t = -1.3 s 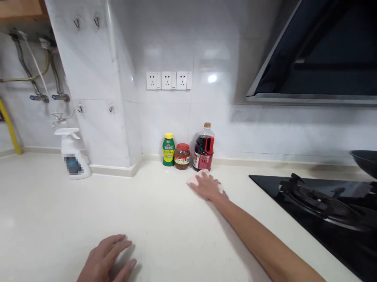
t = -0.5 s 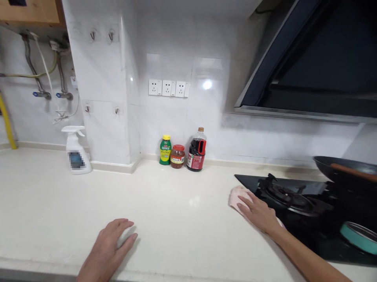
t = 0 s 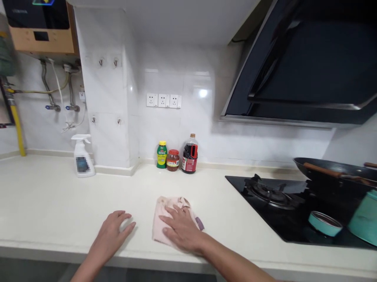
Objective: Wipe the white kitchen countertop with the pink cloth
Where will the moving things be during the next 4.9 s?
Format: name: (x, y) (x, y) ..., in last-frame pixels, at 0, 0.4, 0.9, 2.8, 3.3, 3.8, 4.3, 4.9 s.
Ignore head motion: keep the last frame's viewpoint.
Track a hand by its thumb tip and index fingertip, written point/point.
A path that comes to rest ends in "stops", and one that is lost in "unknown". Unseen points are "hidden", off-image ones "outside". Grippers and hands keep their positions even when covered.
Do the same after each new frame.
pink cloth: (174, 222) (226, 204) (234, 238) (142, 181) (115, 209) (194, 186) (133, 233) (144, 225)
left hand: (132, 223)/(131, 219) (132, 221)/(130, 220) (135, 223)/(132, 219) (125, 224)/(126, 217) (120, 220)/(122, 211) (125, 220)/(126, 215) (116, 215)/(119, 209) (119, 217)/(123, 214)
right hand: (165, 226)/(161, 214) (220, 205)/(219, 198) (218, 236)/(218, 224) (134, 184)/(136, 179) (117, 223)/(111, 210) (187, 188)/(187, 188) (129, 250)/(121, 241) (136, 234)/(130, 220)

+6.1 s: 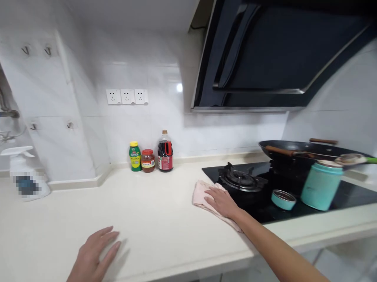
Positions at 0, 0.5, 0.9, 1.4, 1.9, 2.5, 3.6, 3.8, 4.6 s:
pink cloth: (212, 201) (243, 247) (323, 255) (261, 220) (246, 261) (241, 237) (237, 226) (233, 225) (198, 184)
left hand: (116, 247)/(116, 236) (138, 248)/(138, 239) (139, 247)/(138, 238) (140, 246)/(138, 237) (139, 247)/(138, 240) (140, 247)/(139, 240) (135, 249)/(137, 245) (136, 250)/(137, 245) (139, 250)/(138, 240)
right hand: (206, 198)/(205, 193) (251, 259)/(245, 246) (315, 240)/(307, 223) (255, 218)/(255, 217) (243, 245)/(233, 234) (235, 225)/(238, 227) (237, 213)/(237, 203) (232, 235)/(235, 224) (192, 192)/(198, 184)

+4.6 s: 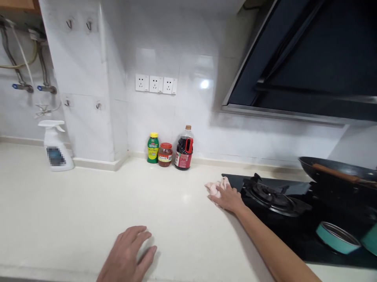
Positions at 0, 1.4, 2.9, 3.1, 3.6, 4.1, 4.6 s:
pink cloth: (218, 190) (188, 226) (229, 265) (195, 274) outside outside outside
left hand: (152, 249)/(152, 237) (147, 240)/(146, 232) (151, 242)/(150, 235) (151, 243)/(150, 236) (185, 270)/(186, 250) outside/(237, 260) outside/(287, 279)
right hand: (210, 197)/(217, 189) (189, 242)/(184, 227) outside/(227, 263) outside/(192, 266) outside/(241, 251) (312, 281)/(292, 256) (288, 244)/(271, 240)

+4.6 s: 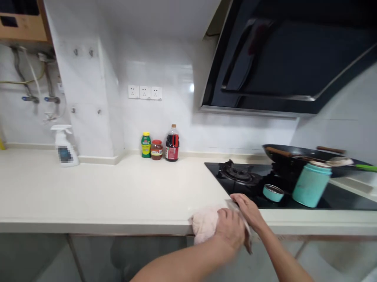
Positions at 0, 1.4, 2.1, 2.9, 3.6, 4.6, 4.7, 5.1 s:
pink cloth: (215, 226) (24, 236) (181, 229) (144, 229) (199, 216) (205, 181) (204, 181) (179, 170)
left hand: (241, 231)/(236, 220) (37, 237)/(52, 218) (204, 229)/(206, 215) (157, 237)/(166, 225) (207, 216)/(205, 190) (218, 179)/(213, 175) (216, 177)/(211, 174) (188, 167)/(183, 165)

